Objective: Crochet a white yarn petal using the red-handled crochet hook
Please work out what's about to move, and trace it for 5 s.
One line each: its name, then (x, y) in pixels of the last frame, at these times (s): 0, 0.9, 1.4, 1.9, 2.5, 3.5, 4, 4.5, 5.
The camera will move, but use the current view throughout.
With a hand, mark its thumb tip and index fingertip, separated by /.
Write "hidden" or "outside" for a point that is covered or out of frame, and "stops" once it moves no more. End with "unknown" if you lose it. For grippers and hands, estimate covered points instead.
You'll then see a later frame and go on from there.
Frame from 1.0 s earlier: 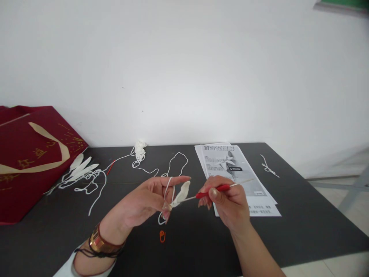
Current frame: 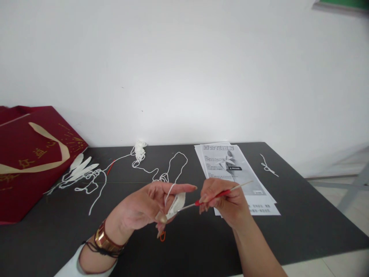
red-handled crochet hook: (212, 198) (212, 192) (211, 191) (212, 190) (211, 190) (201, 180) (200, 180) (199, 179) (209, 182)
white crocheted yarn petal: (176, 205) (178, 176) (180, 174) (182, 185) (179, 197) (178, 186) (180, 182) stops
left hand: (164, 224)/(191, 190) (173, 187)/(172, 158) (177, 184)/(167, 155) (174, 202)/(180, 165) (171, 216)/(187, 179) (175, 202)/(184, 170) (173, 192)/(185, 171) (177, 186)/(173, 164) (177, 184)/(168, 161)
right hand: (209, 202)/(206, 201) (203, 191)/(199, 189) (202, 189)/(198, 187) (207, 190)/(202, 191) (208, 188)/(203, 192) (199, 173)/(196, 181) (198, 174)/(196, 182) (197, 173)/(195, 178) (207, 177)/(200, 181)

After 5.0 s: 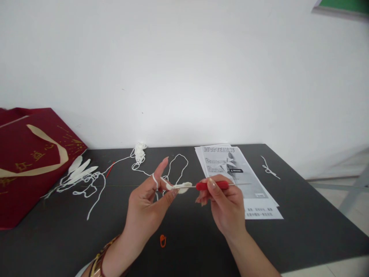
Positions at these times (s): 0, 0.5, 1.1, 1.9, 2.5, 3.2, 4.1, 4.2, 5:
red-handled crochet hook: (211, 185) (203, 219) (188, 217) (186, 216) (194, 215) (193, 218) (201, 206) (196, 213) (210, 199)
white crocheted yarn petal: (183, 188) (180, 183) (178, 182) (177, 174) (178, 178) (182, 180) (179, 173) (180, 175) (184, 182)
left hand: (178, 188)/(169, 164) (176, 185)/(169, 169) (168, 181)/(165, 158) (163, 185)/(127, 158) (160, 186)/(124, 153) (165, 184)/(143, 152) (167, 187)/(128, 160) (164, 183)/(132, 154) (168, 184)/(149, 149)
right hand: (209, 180)/(202, 184) (194, 216)/(188, 203) (182, 219)/(176, 214) (189, 228)/(173, 217) (192, 217)/(181, 209) (192, 221)/(177, 218) (196, 205)/(186, 197) (192, 211)/(181, 204) (204, 201)/(197, 198)

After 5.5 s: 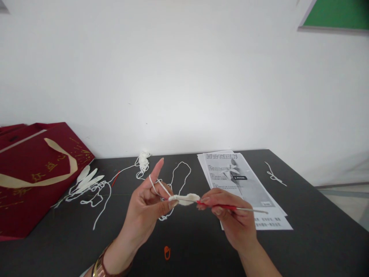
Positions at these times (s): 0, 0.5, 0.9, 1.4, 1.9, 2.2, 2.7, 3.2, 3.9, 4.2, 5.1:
red-handled crochet hook: (218, 205) (221, 208) (219, 200) (209, 189) (205, 190) (205, 189) (204, 189) (200, 192) (202, 188) (207, 188) (204, 193)
white crocheted yarn petal: (186, 199) (187, 218) (188, 226) (191, 200) (185, 199) (186, 192) (186, 188) (182, 195) (184, 189) (188, 191) (182, 182)
left hand: (177, 198)/(162, 161) (178, 213)/(180, 173) (179, 220)/(182, 175) (180, 199)/(186, 182) (179, 200)/(185, 197) (180, 194)/(176, 176) (181, 192)/(175, 170) (175, 197)/(184, 178) (182, 192)/(178, 174) (182, 194)/(170, 166) (177, 189)/(165, 167)
right hand: (213, 208)/(206, 205) (215, 210)/(208, 208) (219, 197)/(212, 199) (208, 182)/(202, 187) (203, 184)/(198, 189) (205, 184)/(199, 186) (205, 183)/(198, 185) (197, 186)/(193, 190) (200, 183)/(195, 184) (206, 182)/(201, 184) (200, 189)/(196, 187)

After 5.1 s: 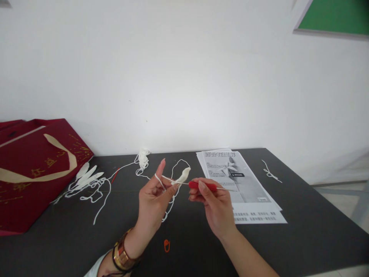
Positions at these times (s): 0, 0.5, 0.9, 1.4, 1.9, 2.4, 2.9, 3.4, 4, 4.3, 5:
red-handled crochet hook: (203, 186) (197, 210) (202, 199) (206, 193) (209, 195) (211, 201) (212, 202) (212, 194) (204, 183) (204, 183) (201, 184)
white crocheted yarn petal: (182, 177) (185, 181) (182, 185) (180, 189) (180, 197) (180, 209) (180, 215) (182, 215) (188, 191) (186, 195) (188, 183)
left hand: (177, 183)/(165, 163) (174, 184)/(168, 159) (173, 187)/(168, 159) (171, 189)/(168, 161) (171, 194)/(172, 165) (167, 207)/(177, 174) (165, 211)/(181, 179) (173, 212)/(181, 186) (180, 193)/(179, 169) (179, 191)/(181, 170) (183, 188)/(175, 171)
right hand: (199, 183)/(195, 181) (194, 211)/(184, 203) (197, 197)/(194, 193) (204, 193)/(199, 190) (207, 196)/(202, 195) (210, 205)/(205, 203) (210, 207)/(206, 204) (211, 192)/(208, 193) (205, 178)/(201, 180) (203, 178)/(200, 182) (202, 179)/(198, 180)

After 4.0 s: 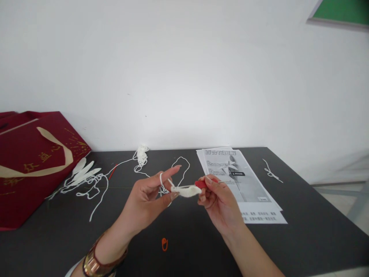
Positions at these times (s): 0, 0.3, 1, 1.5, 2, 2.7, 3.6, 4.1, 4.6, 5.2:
red-handled crochet hook: (206, 182) (206, 183) (202, 183) (202, 206) (208, 195) (214, 195) (217, 198) (203, 183) (198, 185) (189, 191)
white crocheted yarn petal: (188, 191) (186, 195) (188, 182) (188, 183) (182, 194) (179, 203) (172, 227) (182, 199) (187, 198) (181, 203)
left hand: (179, 192)/(179, 167) (178, 190)/(181, 168) (183, 187)/(175, 169) (181, 183)/(175, 163) (177, 190)/(176, 162) (171, 196)/(172, 158) (165, 216)/(183, 175) (179, 197)/(180, 166) (189, 194)/(188, 181) (183, 193)/(188, 178)
right hand: (207, 177)/(202, 179) (205, 177)/(201, 181) (204, 178)/(199, 179) (196, 201)/(188, 195) (204, 195)/(200, 192) (214, 197)/(209, 194) (218, 199)/(212, 197) (204, 178)/(199, 180) (199, 178)/(192, 181) (185, 188)/(181, 192)

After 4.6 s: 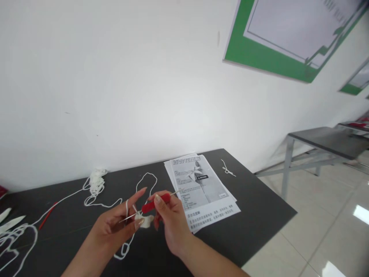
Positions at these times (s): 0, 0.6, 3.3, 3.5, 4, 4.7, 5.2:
red-handled crochet hook: (156, 203) (147, 212) (146, 219) (149, 216) (151, 214) (153, 214) (157, 206)
white crocheted yarn petal: (145, 221) (139, 229) (140, 235) (143, 231) (143, 230) (144, 227) (134, 227)
left hand: (145, 216)/(147, 200) (141, 217)/(148, 197) (138, 234)/(151, 202) (138, 227)/(147, 196) (134, 226)/(145, 192) (137, 223)/(139, 187) (131, 218)/(131, 181)
right hand: (155, 195)/(150, 200) (140, 211)/(139, 216) (137, 225)/(138, 226) (141, 220)/(141, 221) (143, 218)/(143, 219) (147, 218)/(144, 218) (152, 207)/(150, 207)

